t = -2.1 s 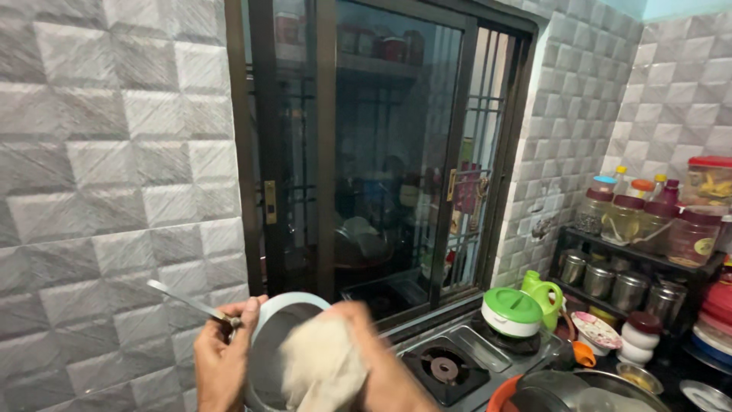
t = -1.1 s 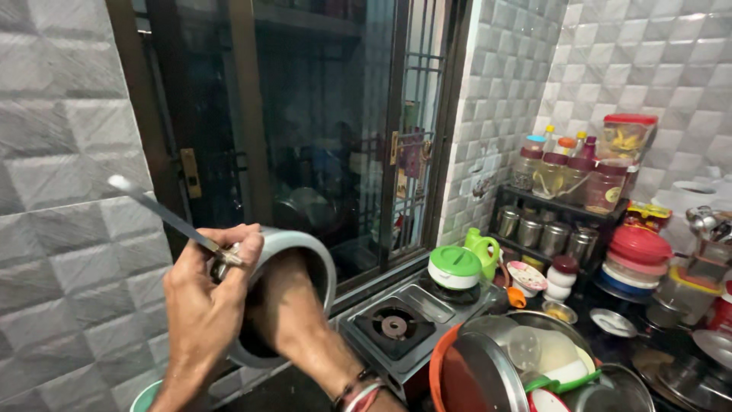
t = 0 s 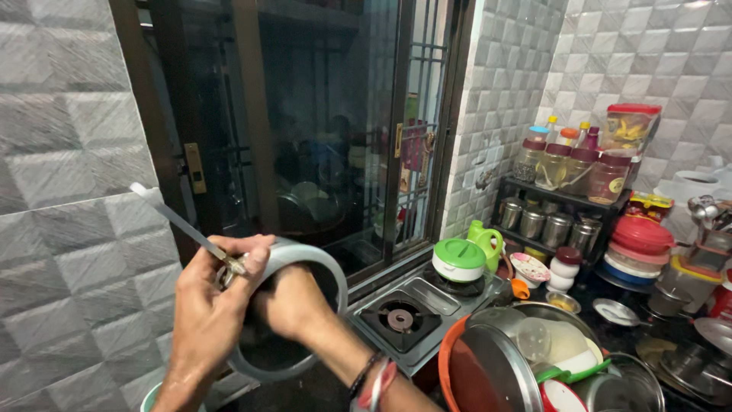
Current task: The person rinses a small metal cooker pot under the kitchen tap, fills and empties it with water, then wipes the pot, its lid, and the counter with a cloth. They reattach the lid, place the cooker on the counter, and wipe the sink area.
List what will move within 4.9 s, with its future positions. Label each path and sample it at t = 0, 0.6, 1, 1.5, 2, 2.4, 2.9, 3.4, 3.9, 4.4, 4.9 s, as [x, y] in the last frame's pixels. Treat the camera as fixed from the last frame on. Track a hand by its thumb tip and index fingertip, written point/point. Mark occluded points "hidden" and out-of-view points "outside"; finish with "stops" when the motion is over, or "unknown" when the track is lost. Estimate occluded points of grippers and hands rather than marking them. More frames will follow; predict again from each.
small metal cooker pot: [286, 311] [269, 309] [281, 299] [271, 256] [279, 252] [295, 241] [287, 255] [285, 258] [299, 275] [294, 287] [301, 293]
beige cloth: hidden [241, 370] [249, 298] [282, 281] [304, 266] [291, 262] [293, 285] [263, 272] [266, 277] [268, 282] [271, 287]
left hand: [265, 251]/[263, 248] [245, 257]/[247, 253] [255, 243]/[254, 242] [221, 243]/[223, 249] [234, 237]/[239, 211] [236, 243]/[228, 180] [223, 252]/[223, 204] [240, 278]/[226, 219] [257, 278]/[249, 220] [259, 282]/[249, 235] [255, 294]/[257, 249]
right hand: [247, 297]/[245, 278] [266, 375]/[263, 362] [243, 396]/[239, 332] [267, 332]/[259, 317] [277, 321]/[279, 297] [273, 331]/[283, 307] [253, 340]/[250, 292] [248, 275]/[245, 256] [260, 266]/[259, 255] [268, 277]/[268, 259] [267, 325]/[259, 317]

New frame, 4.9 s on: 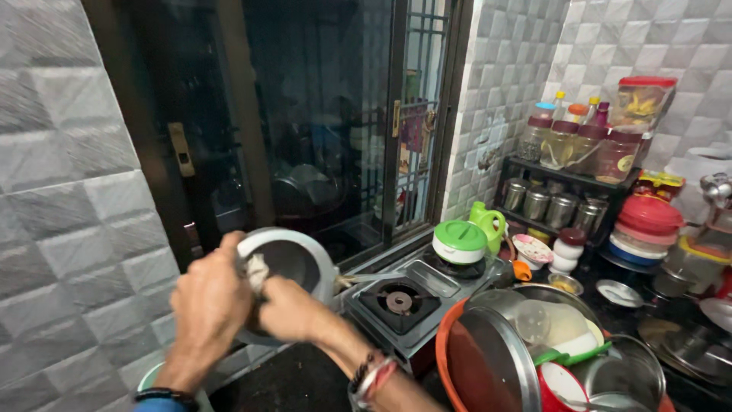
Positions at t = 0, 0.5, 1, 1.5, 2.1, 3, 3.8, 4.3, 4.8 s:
small metal cooker pot: [286, 278] [271, 282] [240, 332] [232, 284] [259, 256] [239, 251] [256, 298] [295, 369] [299, 399]
beige cloth: [256, 272] [252, 313] [278, 235] [236, 247] [235, 260] [247, 273] [306, 320] [342, 365] [337, 383]
left hand: [237, 280]/[239, 234] [237, 269]/[219, 238] [201, 258]/[196, 294] [187, 220]/[202, 255] [180, 222]/[209, 268] [166, 241]/[224, 258] [289, 293]/[266, 297] [340, 393]/[322, 372] outside
right hand: [252, 311]/[245, 303] [248, 355]/[261, 329] [290, 216]/[293, 210] [200, 250]/[230, 203] [207, 309]/[212, 264] [220, 282]/[215, 244] [301, 300]/[284, 300] [326, 352]/[342, 347] [322, 388]/[323, 374]

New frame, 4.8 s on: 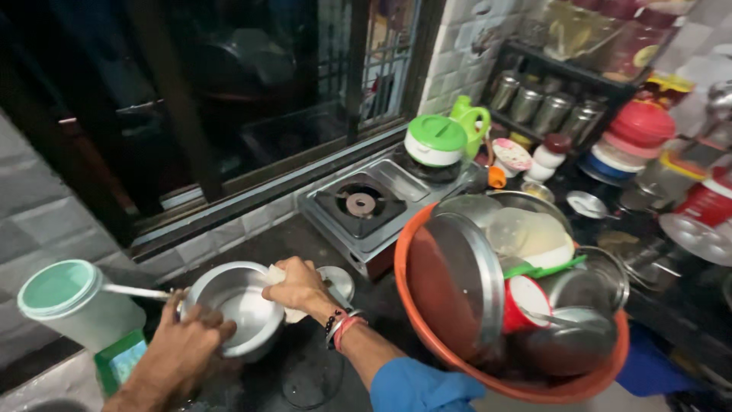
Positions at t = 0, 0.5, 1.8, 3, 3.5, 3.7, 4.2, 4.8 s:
beige cloth: [284, 291] [260, 287] [149, 364] [151, 356] [120, 295] [193, 296] [287, 284] [341, 316]
small cooker whistle weight: hidden hidden [157, 391] hidden hidden [177, 296] [256, 317] [313, 357]
left hand: [230, 366]/[226, 336] [214, 373]/[221, 355] [153, 386]/[134, 374] [181, 374]/[181, 359] [155, 324]/[152, 303] [190, 310]/[173, 286] [267, 323]/[257, 311] [325, 372]/[305, 356]
right hand: [265, 297]/[269, 281] [249, 295]/[248, 283] [176, 367]/[149, 354] [134, 349]/[142, 347] [114, 308]/[135, 288] [195, 262]/[175, 299] [285, 271]/[272, 287] [342, 303]/[339, 310]

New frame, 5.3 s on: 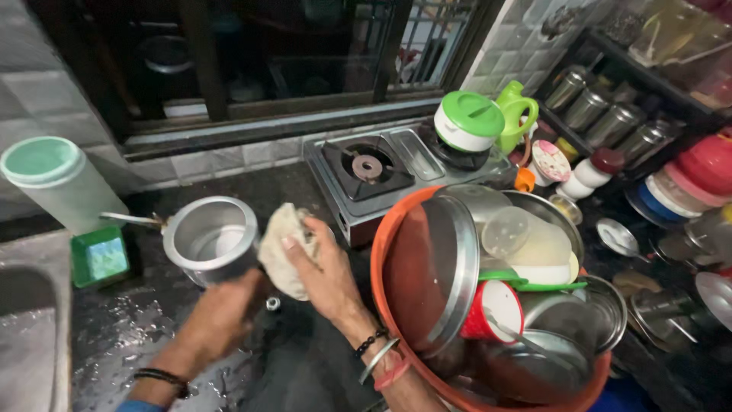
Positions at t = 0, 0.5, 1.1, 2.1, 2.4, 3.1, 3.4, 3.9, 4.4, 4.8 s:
beige cloth: [286, 250] [149, 208] [142, 192] [150, 162] [158, 173] [294, 299] [307, 352] [320, 363] stops
cooker lid with long handle: [299, 241] [299, 241] [299, 241] [299, 241] [299, 241] [299, 241] [299, 241] [309, 246] [308, 248] [315, 211]
black rubber gasket ring: hidden [163, 266] [160, 227] [140, 206] [167, 233] [202, 275] [219, 279] [300, 274] [284, 286] [255, 285]
left hand: [249, 319]/[259, 283] [126, 213]/[144, 211] [70, 170]/[102, 190] [83, 141]/[115, 171] [103, 152]/[130, 194] [182, 215]/[193, 237] [208, 222]/[217, 242] [274, 224]/[283, 243] [274, 248]/[275, 259] [249, 252]/[249, 271]
right hand: [285, 242]/[293, 223] [171, 231]/[167, 206] [162, 197]/[160, 182] [178, 174]/[165, 159] [185, 183]/[178, 170] [292, 305]/[301, 279] [302, 366]/[314, 325] [344, 277]/[343, 271] [310, 274]/[307, 276] [304, 248]/[302, 245]

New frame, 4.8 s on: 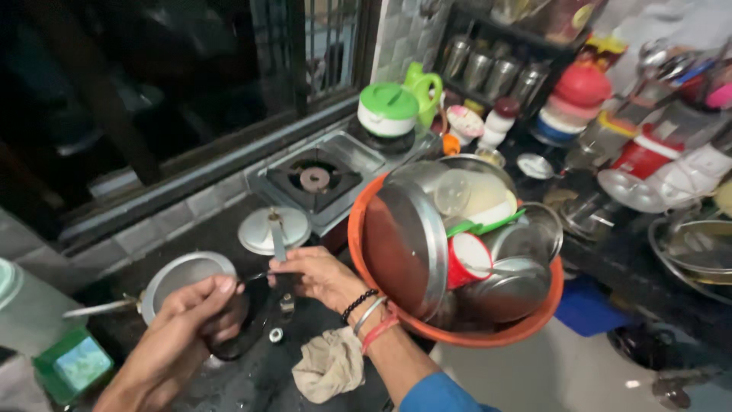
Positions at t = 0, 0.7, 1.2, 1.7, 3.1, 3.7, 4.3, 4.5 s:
cooker lid with long handle: [274, 229] [145, 192] [9, 201] outside [43, 196] outside outside outside
black rubber gasket ring: [242, 316] [168, 273] [95, 299] [91, 284] [90, 194] outside outside outside
left hand: [229, 284]/[235, 301] [130, 222]/[121, 228] [57, 232]/[61, 241] [53, 234]/[80, 232] [111, 292]/[119, 272] outside outside outside
right hand: [277, 264]/[274, 263] [160, 207]/[147, 233] [39, 238]/[30, 262] outside/[2, 248] [93, 146]/[112, 161] [30, 87]/[22, 101] outside [4, 116]/outside

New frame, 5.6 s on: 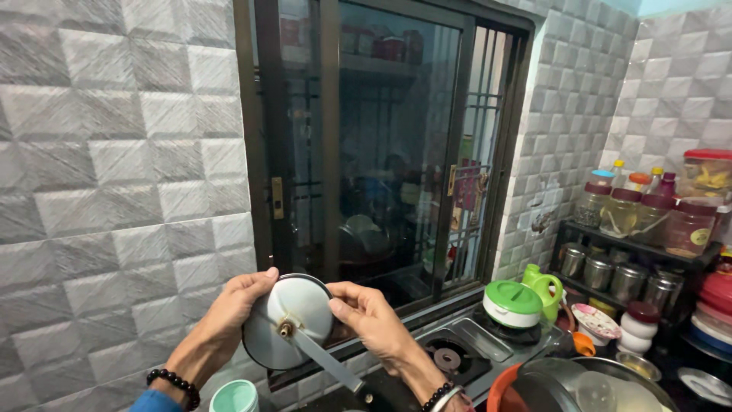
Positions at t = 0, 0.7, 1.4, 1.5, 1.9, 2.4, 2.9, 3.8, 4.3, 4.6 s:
cooker lid with long handle: [287, 323] [286, 302] [325, 272] [337, 264] [343, 259] [330, 286] [323, 363] outside outside outside
black rubber gasket ring: [287, 322] [289, 302] [327, 275] [337, 266] [343, 262] [330, 288] [323, 363] outside outside outside
left hand: [276, 272]/[287, 296] [262, 253]/[279, 271] [284, 266]/[302, 269] [312, 279]/[321, 273] [318, 283]/[322, 274] [285, 284]/[299, 286] [300, 317]/[313, 341] outside outside outside
right hand: [330, 298]/[313, 295] [320, 318]/[312, 302] [355, 292]/[349, 294] [366, 285]/[359, 280] [363, 289]/[358, 290] [370, 291]/[341, 293] [360, 323]/[350, 337] [414, 396]/[397, 411] outside outside

